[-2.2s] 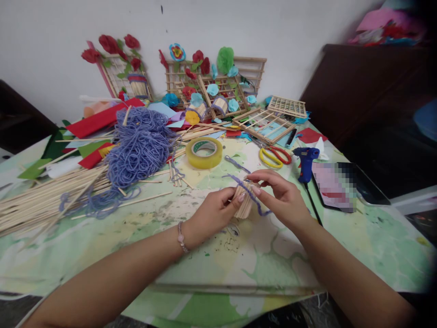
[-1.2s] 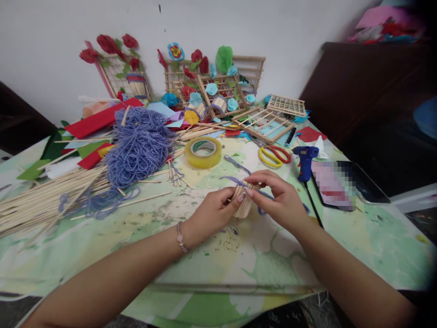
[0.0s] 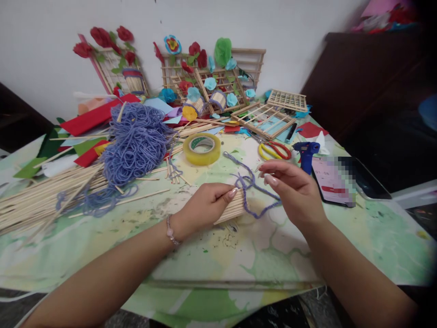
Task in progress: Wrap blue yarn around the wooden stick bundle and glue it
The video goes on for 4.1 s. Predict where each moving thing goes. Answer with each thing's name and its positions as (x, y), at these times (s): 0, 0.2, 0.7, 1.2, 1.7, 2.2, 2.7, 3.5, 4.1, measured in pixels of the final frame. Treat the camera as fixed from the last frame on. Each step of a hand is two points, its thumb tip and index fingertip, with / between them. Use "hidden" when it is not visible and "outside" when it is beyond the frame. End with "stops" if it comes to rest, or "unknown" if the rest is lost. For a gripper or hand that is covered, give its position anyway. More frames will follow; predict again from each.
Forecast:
curved wooden stick bundle: (231, 207) (230, 207) (229, 206) (229, 207) (234, 207) (235, 212) (236, 213) (237, 215) (231, 206)
braided blue yarn strand: (251, 193) (250, 193) (250, 193) (250, 193) (250, 204) (251, 206) (250, 208) (251, 186) (251, 215)
left hand: (237, 193)/(228, 208) (236, 194)/(226, 208) (236, 191)/(227, 206) (236, 192)/(225, 206) (246, 206)/(235, 212) (250, 219)/(228, 218) (251, 220)/(224, 217) (252, 223)/(229, 222) (245, 205)/(225, 209)
right hand: (265, 180)/(262, 169) (279, 176)/(274, 171) (293, 167)/(286, 172) (283, 165)/(273, 173) (245, 186)/(245, 196) (247, 187)/(247, 194) (244, 196)/(249, 199) (241, 207)/(244, 207) (249, 197)/(238, 192)

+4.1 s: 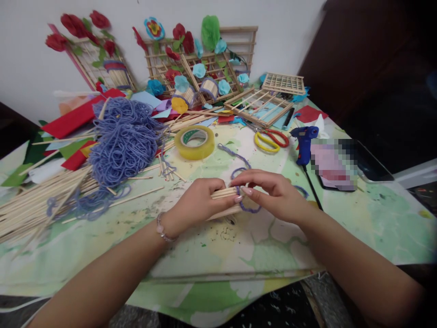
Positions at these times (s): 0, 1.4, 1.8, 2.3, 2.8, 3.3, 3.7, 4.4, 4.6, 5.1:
braided blue yarn strand: (247, 208) (249, 207) (249, 205) (249, 205) (250, 205) (250, 205) (252, 183) (251, 181) (251, 181) (248, 182)
right hand: (243, 190)/(232, 185) (232, 186)/(233, 187) (235, 183)/(232, 181) (237, 179)/(236, 175) (242, 174)/(239, 172) (251, 168)/(247, 178) (265, 160)/(264, 171) (268, 156)/(261, 160) (267, 159)/(259, 158) (251, 168)/(250, 169)

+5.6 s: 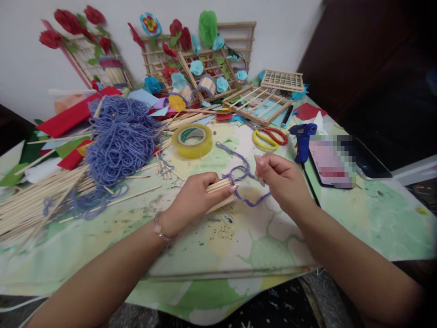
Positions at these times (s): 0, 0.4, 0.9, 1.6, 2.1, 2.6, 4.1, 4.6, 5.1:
curved wooden stick bundle: (221, 192) (220, 192) (220, 191) (216, 190) (216, 190) (216, 190) (199, 164) (197, 158) (195, 161)
braided blue yarn strand: (248, 178) (244, 184) (243, 182) (245, 183) (248, 178) (248, 178) (247, 170) (244, 167) (246, 166)
left hand: (237, 188)/(215, 196) (234, 185)/(216, 195) (236, 186)/(216, 195) (231, 179)/(211, 189) (231, 176)/(210, 188) (231, 177)/(209, 188) (197, 150)/(197, 159) (192, 149)/(194, 155) (191, 156)/(166, 146)
right hand: (255, 159)/(257, 174) (243, 184)/(242, 193) (242, 176)/(239, 178) (253, 173)/(248, 171) (254, 167)/(257, 173) (258, 164)/(258, 172) unknown

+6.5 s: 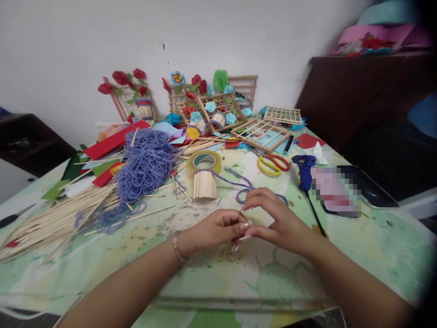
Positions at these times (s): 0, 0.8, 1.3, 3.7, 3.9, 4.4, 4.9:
curved wooden stick bundle: (204, 185) (204, 185) (204, 185) (204, 185) (204, 186) (219, 176) (264, 159)
braided blue yarn strand: (247, 190) (247, 190) (247, 190) (247, 190) (235, 206) (264, 195) (322, 176)
left hand: (252, 227)/(244, 236) (234, 199)/(241, 211) (233, 203)/(230, 218) (189, 258)/(197, 255) (197, 187)/(189, 181) (221, 178)/(220, 176) (273, 153)/(272, 163)
right hand: (244, 232)/(245, 212) (254, 219)/(243, 205) (252, 225)/(235, 218) (224, 202)/(224, 208) (214, 186)/(214, 191) (251, 147)/(248, 152) (310, 112)/(287, 134)

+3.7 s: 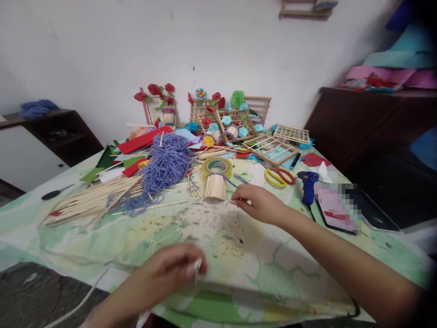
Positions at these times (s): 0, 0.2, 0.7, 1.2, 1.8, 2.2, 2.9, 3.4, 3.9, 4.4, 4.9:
curved wooden stick bundle: (215, 187) (216, 187) (233, 178) (272, 166) (265, 163) (266, 162) (274, 143) (282, 151) stops
braided blue yarn strand: (236, 181) (245, 203) (267, 195) (301, 181) (289, 178) (291, 177) (303, 168) (305, 173) (301, 175) stops
left hand: (204, 239)/(209, 240) (211, 187)/(204, 181) (236, 179)/(235, 178) (280, 161)/(279, 168) (279, 158)/(281, 165) (278, 156)/(280, 164) (286, 139)/(286, 140) (297, 147)/(303, 151) (295, 145)/(301, 148) (294, 147)/(299, 149) (295, 148)/(298, 152)
right hand: (235, 201)/(234, 206) (227, 187)/(227, 191) (262, 157)/(259, 161) (306, 136)/(291, 149) (292, 149)/(283, 146) (293, 148)/(286, 148) (340, 119)/(303, 120) (311, 130)/(298, 146) (307, 127)/(296, 136) (307, 128)/(308, 127) (309, 134)/(327, 132)

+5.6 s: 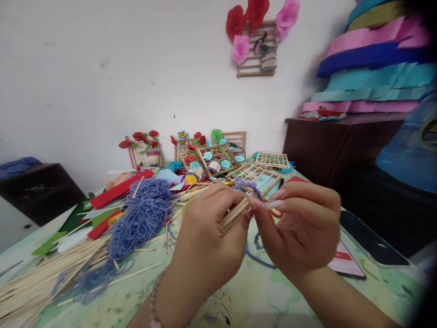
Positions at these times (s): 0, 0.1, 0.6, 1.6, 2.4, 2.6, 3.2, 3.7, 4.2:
curved wooden stick bundle: (238, 210) (238, 208) (237, 208) (222, 190) (232, 194) (231, 193) (220, 196) (220, 202) (226, 202)
braided blue yarn strand: (257, 243) (257, 243) (258, 243) (246, 237) (248, 239) (249, 239) (243, 242) (241, 244) (252, 240)
left hand: (248, 207)/(250, 219) (248, 207)/(252, 215) (247, 207)/(250, 213) (226, 190)/(228, 189) (237, 198)/(244, 195) (234, 196)/(239, 196) (230, 192)/(230, 200) (232, 196)/(234, 203) (237, 199)/(238, 204)
right hand: (254, 202)/(270, 209) (260, 197)/(281, 202) (266, 178)/(285, 177) (294, 157)/(284, 176) (245, 186)/(236, 187) (254, 183)/(241, 174) (237, 221)/(227, 178) (236, 228)/(227, 180) (286, 185)/(235, 178)

